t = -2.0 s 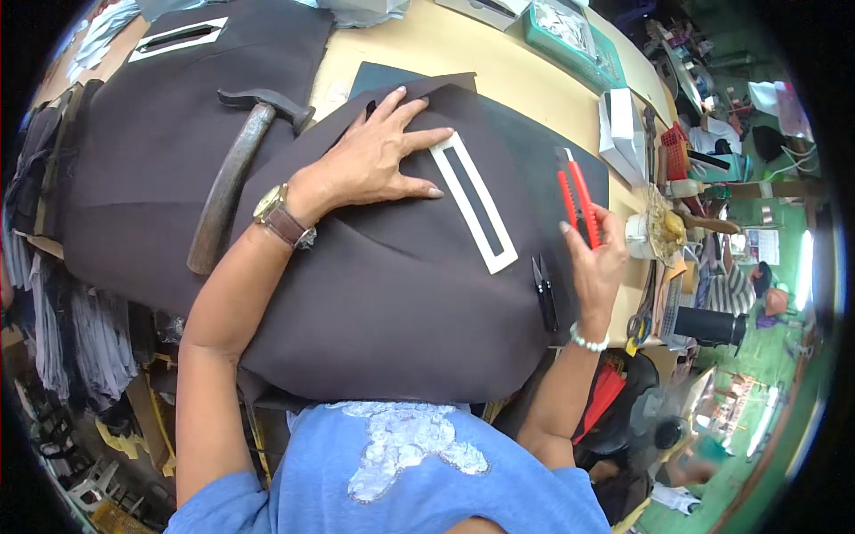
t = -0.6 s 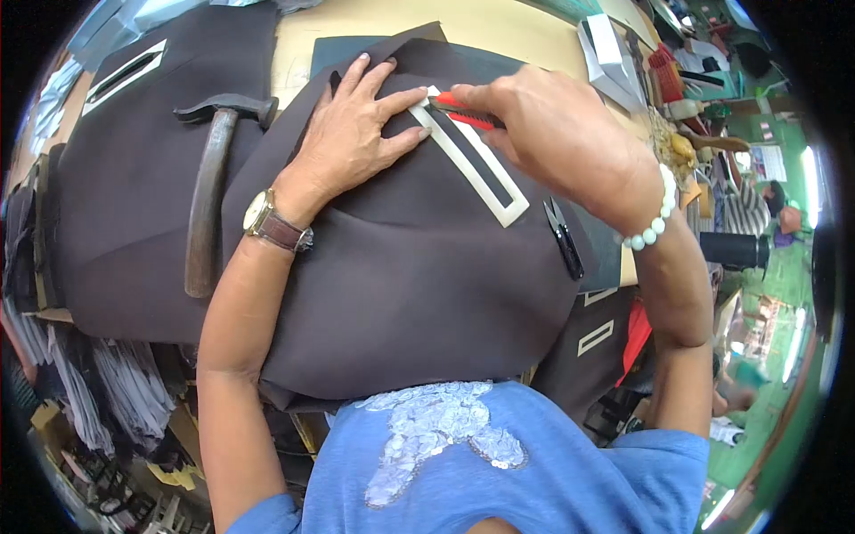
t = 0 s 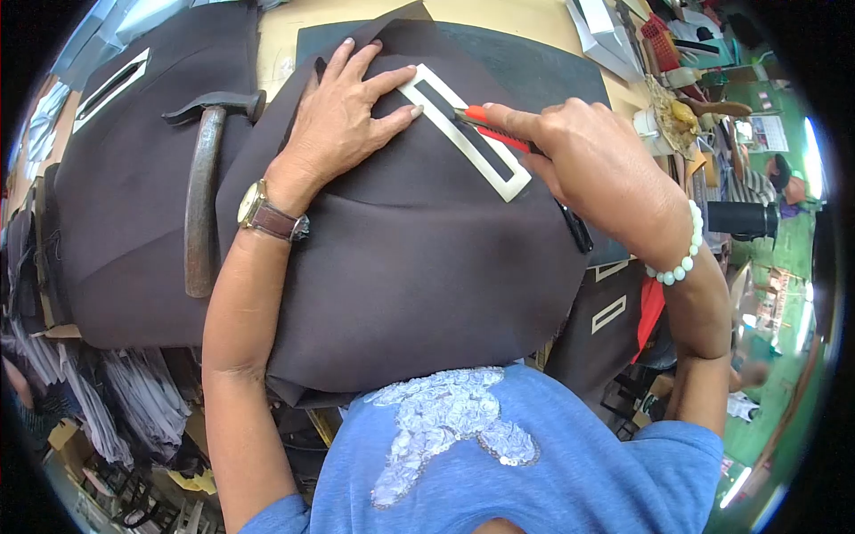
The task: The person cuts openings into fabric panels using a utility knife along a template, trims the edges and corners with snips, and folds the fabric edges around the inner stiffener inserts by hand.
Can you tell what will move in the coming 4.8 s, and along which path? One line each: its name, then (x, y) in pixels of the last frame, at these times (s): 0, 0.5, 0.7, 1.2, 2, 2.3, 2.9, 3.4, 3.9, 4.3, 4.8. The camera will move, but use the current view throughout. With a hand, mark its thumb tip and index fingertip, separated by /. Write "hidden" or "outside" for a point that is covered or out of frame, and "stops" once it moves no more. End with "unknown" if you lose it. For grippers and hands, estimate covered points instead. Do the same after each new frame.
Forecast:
red utility knife: (497, 129) (539, 189) (560, 187) (568, 115) stops
black thread snips: (576, 228) (576, 228) (576, 228) (576, 228) (467, 180) (493, 207) (488, 213) (474, 211) (477, 231) (488, 236) (487, 230)
dark brown fabric panel with slot stiffeners: (407, 227) (413, 225) (444, 208) (421, 203) (405, 264) (399, 271) (412, 279) (410, 285) (434, 260) (437, 233) (442, 221)
left hand: (411, 113)/(410, 71) (407, 112)/(409, 63) (344, 59)/outside (293, 38)/(296, 59) (435, 113)/(409, 104) (439, 147)/(413, 136) (448, 161)/(447, 153) (438, 168)/(443, 164) (450, 185)/(450, 177) (462, 207)/(459, 196) (461, 199)/(463, 188)
right hand: (519, 143)/(486, 107) (593, 223)/(550, 179) (594, 214)/(574, 153) (581, 153)/(606, 133) (486, 187)/(454, 171) (498, 188)/(473, 191) (498, 192)/(490, 196) (482, 203)/(486, 206) (499, 230)/(487, 239) (510, 229)/(505, 235) (508, 228)/(505, 230)

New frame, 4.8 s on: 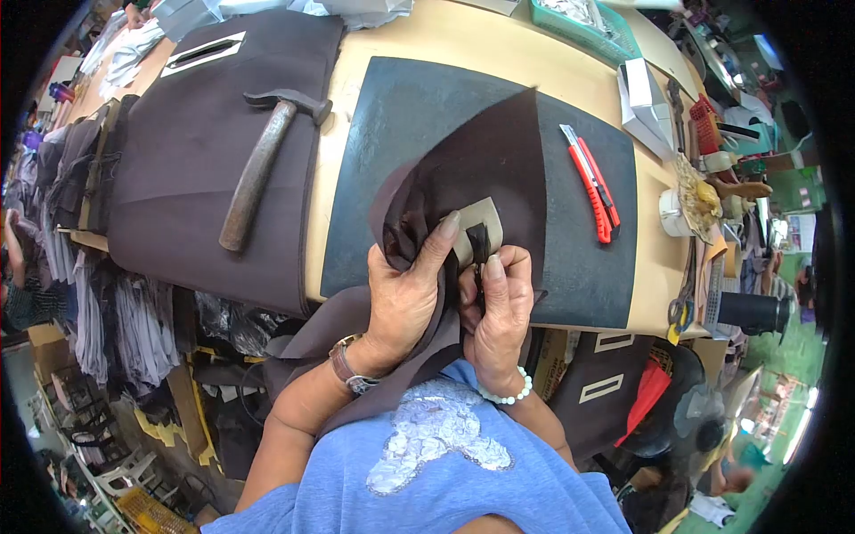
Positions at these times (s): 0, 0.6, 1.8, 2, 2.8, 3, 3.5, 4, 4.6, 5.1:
black thread snips: (480, 259) (475, 255) (498, 273) (475, 264) (546, 229) (568, 256) (505, 261) (511, 252) (504, 262) (505, 258)
dark brown fabric panel with slot stiffeners: (448, 247) (441, 242) (399, 235) (386, 244) (98, 146) (352, 166) (376, 165) (369, 166) (379, 161) (398, 159)
left hand: (452, 219)/(460, 213) (446, 211)/(453, 206) (349, 133)/(345, 97) (344, 132)/outside (116, 102)/(123, 112) (467, 196)/(461, 186) (476, 184)/(483, 180) (479, 203)/(486, 203) (477, 197)/(481, 188) (489, 223)/(493, 221)
right hand: (493, 257)/(494, 262) (485, 252)/(487, 255) (483, 289)/(490, 262) (485, 271)/(489, 250) (566, 229)/(553, 210) (590, 247)/(573, 220) (528, 248)/(513, 244) (525, 235)/(526, 233) (519, 258)/(520, 253) (529, 254)/(530, 254)

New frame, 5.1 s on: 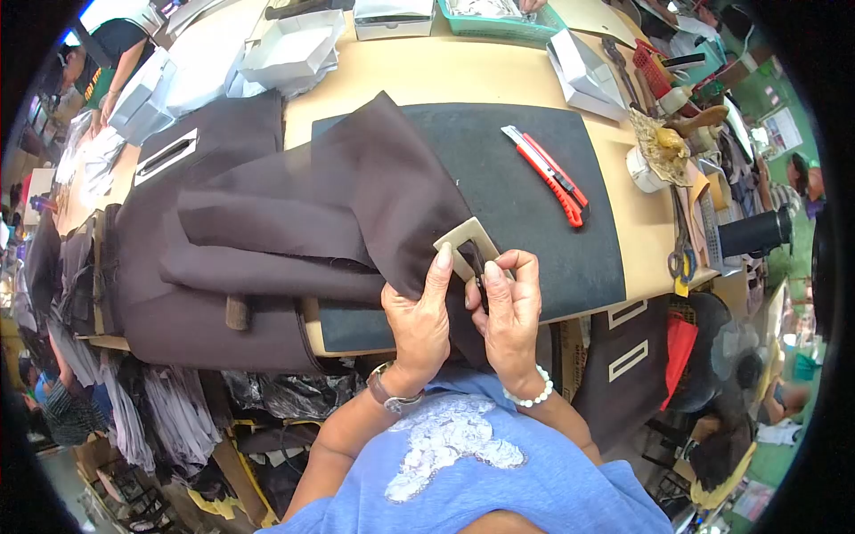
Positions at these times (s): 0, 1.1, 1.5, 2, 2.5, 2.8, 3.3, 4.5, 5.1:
black thread snips: (478, 274) (526, 258) (540, 254) stops
dark brown fabric panel with slot stiffeners: (347, 220) (347, 225) (350, 230) (354, 225) (335, 234) (326, 222) (342, 218) (298, 236) (321, 108)
left hand: (443, 252)/(447, 248) (432, 240)/(432, 220) (433, 246)/(432, 224) (410, 237)/(405, 214) (441, 286)/(447, 266) (437, 278)/(445, 267) (429, 279)/(441, 273) (379, 282)/(374, 229) (510, 317)/(457, 233)
right hand: (490, 267)/(495, 266) (466, 247)/(459, 237) (433, 214)/(436, 206) (490, 296)/(494, 257) (484, 287)/(481, 256) (491, 295)/(487, 265) (500, 284)/(503, 251) (430, 278)/(435, 180) outside

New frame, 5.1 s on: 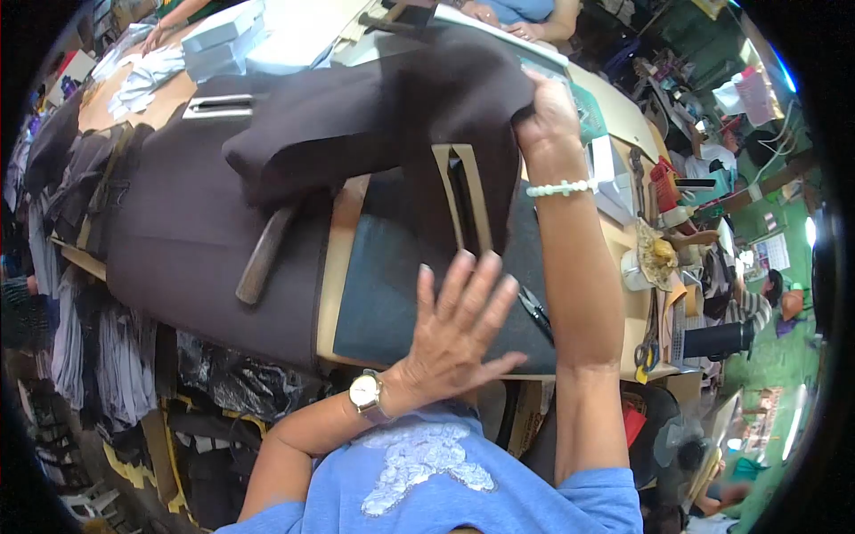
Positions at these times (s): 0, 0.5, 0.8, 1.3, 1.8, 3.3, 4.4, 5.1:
dark brown fabric panel with slot stiffeners: (407, 133) (502, 145) (480, 231) (476, 243) (481, 244) (468, 249) (466, 252) (267, 283)
left hand: (516, 359)/(509, 280) (349, 140)/(390, 106) (392, 286)/(411, 270) (464, 299)/(463, 292) (467, 293)/(461, 290) (405, 316)/(401, 308) (370, 306)/(354, 256) (96, 422)/(90, 418)
right hand: (523, 62)/(511, 53) (656, 162)/(664, 139) (597, 308)/(609, 287) (490, 307)/(490, 283) (489, 308)/(492, 285) (474, 293)/(503, 236) (401, 299)/(417, 232) (286, 434)/(276, 413)

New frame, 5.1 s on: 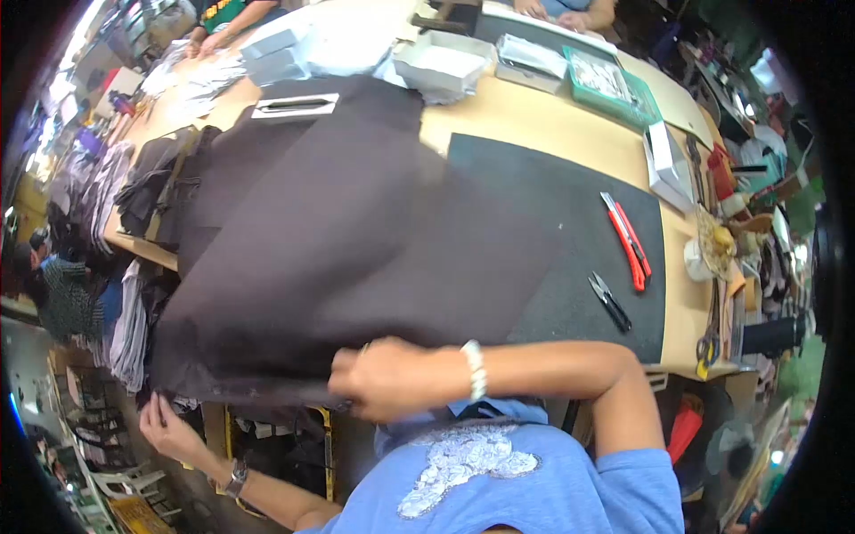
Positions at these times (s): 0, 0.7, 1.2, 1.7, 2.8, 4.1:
wooden-handled hammer: (365, 206) (365, 206) (365, 206) (365, 206) (365, 206) (367, 167)
dark brown fabric panel with slot stiffeners: (347, 267) (270, 310) (313, 246) (312, 232) (314, 187) hidden
left hand: (157, 398)/(151, 394) (158, 207)/(156, 200) (240, 146)/(240, 145) (229, 154)/(227, 152) (246, 86)/(243, 83) unknown
right hand: (360, 410)/(352, 389) (359, 244)/(340, 229) (399, 146)/(409, 138) (394, 140)/(402, 140) (402, 85)/(416, 85) (442, 117)/(430, 60)

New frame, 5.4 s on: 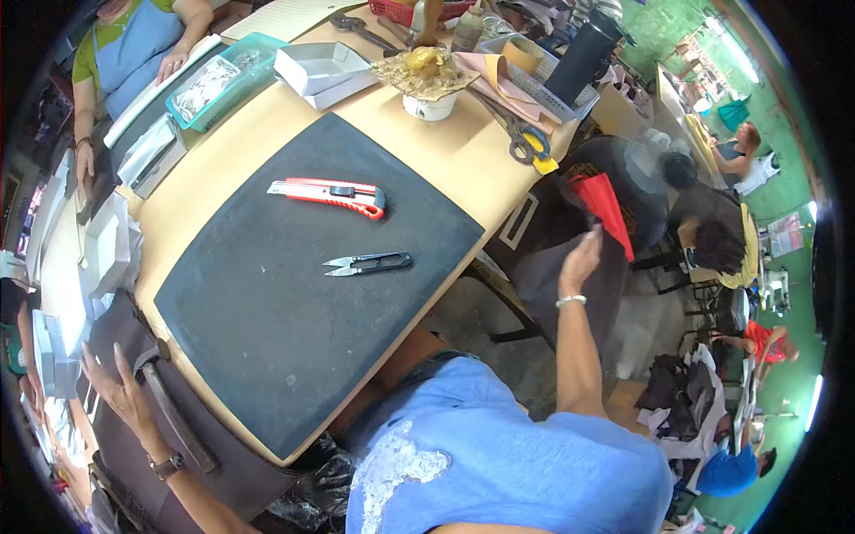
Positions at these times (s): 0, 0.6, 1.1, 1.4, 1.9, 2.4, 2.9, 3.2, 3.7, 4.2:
red utility knife: (330, 196) (330, 196) (330, 196) (330, 196) (330, 196) (330, 196) (330, 196) (322, 191) (268, 289) (265, 311)
black thread snips: (367, 264) (367, 264) (367, 264) (367, 264) (367, 264) (386, 253) (344, 276) (372, 276) hidden hidden
dark brown fabric panel with slot stiffeners: (568, 274) (503, 194) outside outside (224, 387) (251, 378) (255, 381) (263, 380) (252, 404) (247, 408)
left hand: (114, 353)/(84, 342) (437, 421)/(375, 318) outside unknown
right hand: (587, 232)/(591, 223) (457, 338)/(435, 263) (296, 528)/(277, 504) outside (299, 303)/(278, 265) (390, 260)/(395, 248) (361, 278)/(352, 265) (339, 204)/(339, 175) (263, 316)/(238, 296) (269, 329)/(227, 322)

